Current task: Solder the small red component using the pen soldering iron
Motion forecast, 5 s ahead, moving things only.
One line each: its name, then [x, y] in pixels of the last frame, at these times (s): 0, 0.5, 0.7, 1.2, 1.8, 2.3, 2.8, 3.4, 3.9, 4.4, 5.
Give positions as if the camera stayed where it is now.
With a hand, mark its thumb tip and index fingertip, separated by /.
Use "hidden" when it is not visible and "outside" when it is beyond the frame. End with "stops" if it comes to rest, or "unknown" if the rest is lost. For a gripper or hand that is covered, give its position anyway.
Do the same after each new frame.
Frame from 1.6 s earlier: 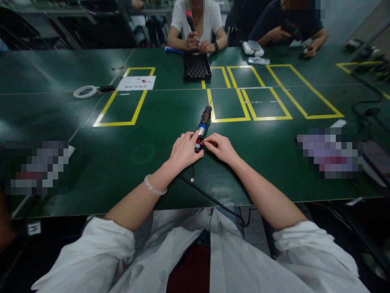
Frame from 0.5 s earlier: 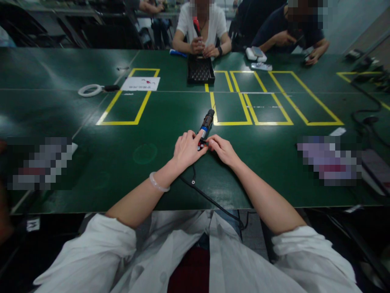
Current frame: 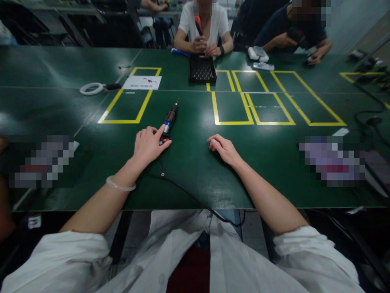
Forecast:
black and blue corded pen tool: [169, 124] [114, 116] [111, 116] stops
left hand: [170, 141]/[164, 127] [120, 130]/[108, 122] [117, 128]/[104, 124] [140, 124]/[138, 123] [206, 143]/[208, 135] [207, 145]/[205, 147] [207, 150]/[205, 146] stops
right hand: [211, 140]/[208, 143] [211, 141]/[208, 145] [211, 141]/[208, 145] [209, 142]/[207, 146] [204, 151]/[205, 147] [204, 150]/[207, 146] [206, 144]/[208, 146] [205, 149]/[207, 146] stops

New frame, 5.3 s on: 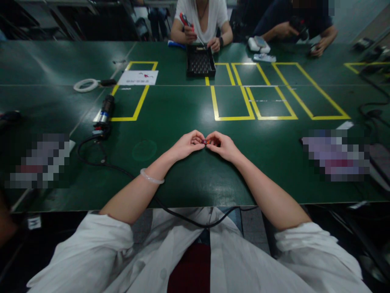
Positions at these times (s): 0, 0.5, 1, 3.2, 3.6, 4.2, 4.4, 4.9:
black and blue corded pen tool: [105, 115] [105, 115] [105, 115] hidden hidden [200, 123] [206, 123] [204, 125]
right hand: [206, 146]/[206, 142] [207, 147]/[207, 143] [207, 146]/[207, 142] [206, 146]/[207, 142] [206, 146]/[207, 142] [210, 142]/[211, 139] [212, 141]/[214, 139] [209, 145]/[210, 143]

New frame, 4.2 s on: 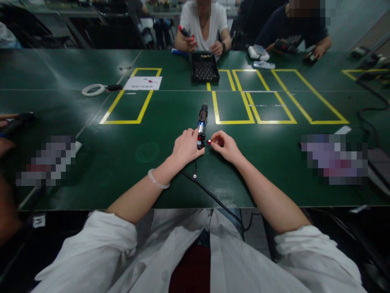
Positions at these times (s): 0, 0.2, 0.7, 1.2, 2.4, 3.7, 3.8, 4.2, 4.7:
black and blue corded pen tool: [202, 126] [207, 127] [206, 128] [207, 129] [201, 126] [114, 120] [114, 121] stops
small red component: [209, 142] [211, 141] [207, 144] [207, 143] hidden hidden hidden [202, 138] [203, 148]
left hand: [204, 149]/[199, 134] [208, 149]/[204, 134] [205, 150]/[203, 135] [206, 150]/[203, 134] [197, 145]/[197, 129] [114, 132]/[106, 135] unknown
right hand: [211, 145]/[212, 141] [213, 144]/[215, 142] [210, 147]/[211, 145] [211, 145]/[210, 144] [211, 145]/[210, 144] [211, 147]/[209, 147] [211, 147]/[210, 147] [209, 148]/[208, 144] [205, 152]/[206, 148]

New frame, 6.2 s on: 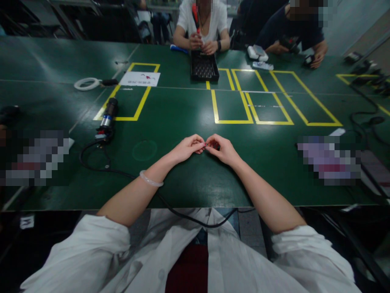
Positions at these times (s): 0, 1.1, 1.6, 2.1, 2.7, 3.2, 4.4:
black and blue corded pen tool: [108, 120] [108, 120] [108, 120] [110, 117] [154, 123] [206, 127] [207, 127]
left hand: [206, 145]/[204, 144] [205, 150]/[203, 144] [153, 122]/[147, 115] [117, 134]/[105, 130] [160, 140]/[149, 133] [206, 147]/[199, 133] [206, 147]/[203, 130]

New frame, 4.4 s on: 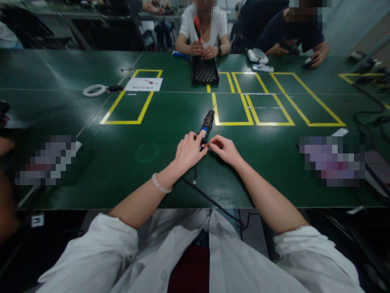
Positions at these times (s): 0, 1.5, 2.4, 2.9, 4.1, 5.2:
black and blue corded pen tool: [206, 129] [118, 117] stops
left hand: [206, 148]/[203, 132] [114, 128]/[107, 130] [210, 145]/[212, 138] [206, 143]/[205, 145] [207, 150]/[206, 143] [207, 147]/[206, 143]

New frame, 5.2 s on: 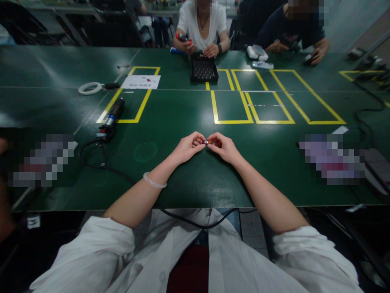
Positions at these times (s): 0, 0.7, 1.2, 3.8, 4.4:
black and blue corded pen tool: [112, 119] [112, 119] [112, 119] [129, 119] [195, 126]
left hand: [206, 146]/[205, 142] [203, 148]/[204, 142] [203, 144]/[204, 145] [139, 139]/[130, 129] [198, 149]/[194, 134]

